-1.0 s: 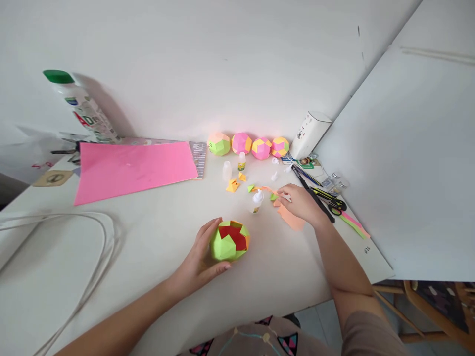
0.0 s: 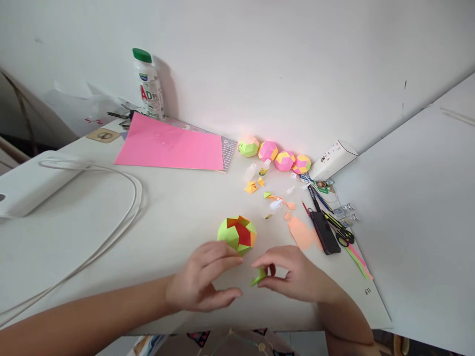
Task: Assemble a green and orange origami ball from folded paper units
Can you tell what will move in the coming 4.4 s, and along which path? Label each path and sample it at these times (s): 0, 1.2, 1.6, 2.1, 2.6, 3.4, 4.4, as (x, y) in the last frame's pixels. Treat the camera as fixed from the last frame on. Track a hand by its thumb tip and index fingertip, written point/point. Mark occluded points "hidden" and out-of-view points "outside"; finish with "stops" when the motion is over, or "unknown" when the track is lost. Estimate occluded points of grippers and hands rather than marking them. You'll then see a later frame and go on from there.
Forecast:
green folded paper unit: (259, 277) (243, 278) (243, 280) (241, 283) stops
glue bottle with yellow-green label: (272, 210) (290, 229) (285, 257) (278, 258) stops
left hand: (239, 287)/(248, 256) (244, 281)/(240, 287) (245, 282)/(241, 289) stops
right hand: (259, 281)/(254, 271) (287, 240)/(291, 216) (285, 272)/(287, 248) (276, 268)/(280, 250) (274, 265)/(278, 252) stops

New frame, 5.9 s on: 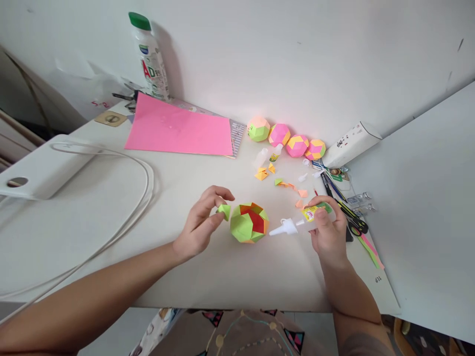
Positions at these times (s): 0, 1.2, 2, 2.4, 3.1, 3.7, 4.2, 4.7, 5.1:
green and orange origami ball: (249, 223) (266, 234) (268, 240) stops
green folded paper unit: (224, 211) (246, 239) (252, 259) stops
glue bottle with yellow-green label: (306, 220) (291, 202) (297, 211) (290, 213) stops
left hand: (223, 212)/(225, 221) (245, 235)/(247, 244) (246, 260)/(254, 267) (246, 261)/(256, 268) (248, 261)/(256, 266) (248, 261)/(255, 266) (245, 257)/(256, 264) stops
right hand: (314, 207)/(310, 207) (281, 197)/(290, 192) (285, 219)/(291, 208) (278, 225)/(284, 210) (280, 224)/(285, 210) (280, 225)/(285, 211) (283, 225)/(285, 210) (277, 213)/(283, 203) (280, 209)/(283, 204)

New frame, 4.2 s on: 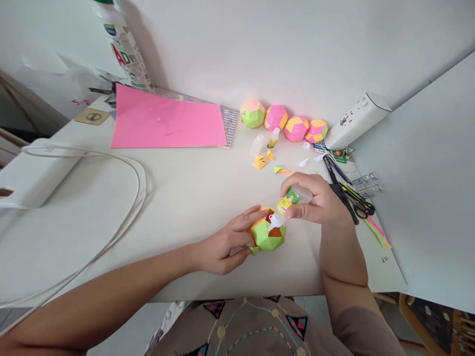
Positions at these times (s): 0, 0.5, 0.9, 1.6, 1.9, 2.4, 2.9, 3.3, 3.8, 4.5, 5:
glue bottle with yellow-green label: (288, 204) (285, 198) (286, 202) (309, 204) (306, 205) stops
right hand: (280, 217)/(284, 200) (275, 204)/(281, 192) (277, 199)/(281, 193) (302, 205)/(305, 196) (297, 205)/(302, 197) (292, 208)/(299, 199) stops

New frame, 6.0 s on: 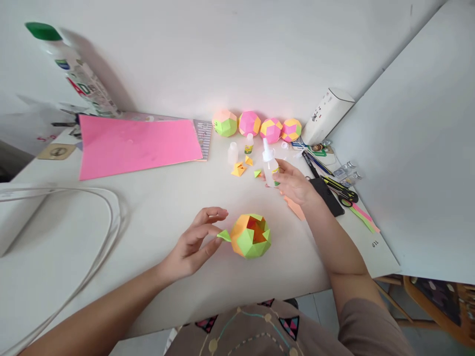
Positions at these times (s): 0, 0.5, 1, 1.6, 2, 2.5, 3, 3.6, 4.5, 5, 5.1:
green and orange origami ball: (251, 236) (251, 236) (248, 239) (250, 237) (248, 238) (229, 219) (224, 226) (225, 231) stops
green folded paper unit: (224, 235) (215, 220) (222, 232) (257, 207) (256, 212) (248, 204) (242, 216) (239, 218) (238, 226) (237, 230) (237, 230)
glue bottle with yellow-green label: (270, 169) (259, 183) stops
left hand: (218, 236)/(227, 241) (217, 226)/(221, 230) (222, 239)/(228, 241) (240, 274)/(229, 212) (246, 261)/(229, 211) (212, 214)/(226, 200) (206, 214)/(231, 208) (211, 220)/(235, 213) (213, 223)/(238, 218) (214, 217)/(240, 216) (213, 215)/(239, 215)
right hand: (271, 176)/(270, 167) (255, 195)/(255, 182) (236, 244)/(233, 236) (259, 206)/(261, 208) (253, 204)/(259, 209) (251, 197)/(253, 204) (245, 219)/(249, 215) (242, 215)/(245, 219) (241, 221)/(240, 224) stops

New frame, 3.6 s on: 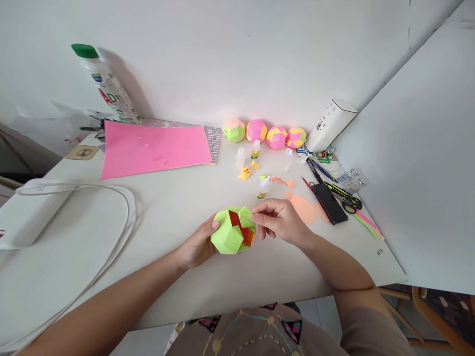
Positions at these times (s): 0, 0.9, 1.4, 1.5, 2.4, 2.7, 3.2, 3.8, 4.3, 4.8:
green and orange origami ball: (232, 230) (234, 234) (234, 232) (235, 231) (234, 230) (234, 230) (231, 226) (231, 226) (231, 212) (232, 210)
green folded paper unit: (246, 218) (245, 226) (244, 229) (244, 229) (241, 233) (241, 233) (239, 233) (238, 230) (237, 220) (235, 228)
left hand: (221, 218)/(241, 214) (222, 221)/(245, 219) (223, 216)/(246, 217) (222, 214)/(246, 216) (234, 231)/(234, 210) (235, 233)/(234, 211) (233, 230)/(227, 203) (238, 240)/(228, 203) (240, 231)/(241, 236) (234, 224)/(222, 237)
right hand: (250, 215)/(252, 219) (248, 221)/(246, 224) (247, 222)/(246, 226) (247, 222)/(246, 226) (242, 225)/(246, 232) (240, 229)/(243, 234) (238, 226)/(241, 232) (239, 219)/(241, 227) (239, 218)/(240, 223) (234, 224)/(241, 230)

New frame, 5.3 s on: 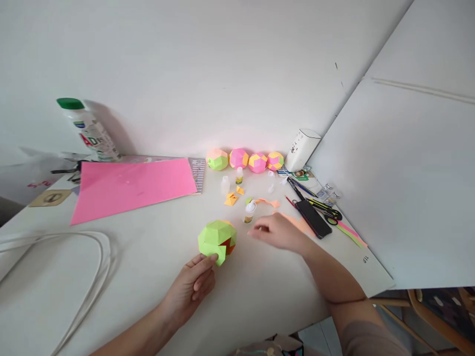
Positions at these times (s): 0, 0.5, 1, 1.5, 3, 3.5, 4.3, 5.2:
green and orange origami ball: (217, 241) (220, 243) (219, 240) (213, 237) (210, 238) stops
green folded paper unit: (219, 254) (217, 253) (218, 252) (210, 248) (209, 248) (208, 245) (211, 247) (212, 249)
glue bottle with yellow-green label: (249, 213) (249, 213) (249, 213) (249, 213) (249, 213) (261, 219) (250, 239) (248, 243)
peach folded paper unit: (263, 201) (264, 200) (269, 210) (234, 248) (230, 254) stops
left hand: (217, 254)/(197, 278) (216, 251)/(197, 275) (216, 250)/(202, 264) (210, 246)/(198, 273) (210, 247)/(200, 271) (208, 244)/(202, 266) (211, 246)/(204, 267) (212, 247)/(205, 267)
right hand: (249, 231)/(257, 237) (266, 201)/(264, 203) (266, 216)/(272, 214) (234, 248)/(232, 251) (245, 223)/(247, 207) (263, 226)/(259, 209) (245, 242)/(250, 237) (244, 244)/(247, 240)

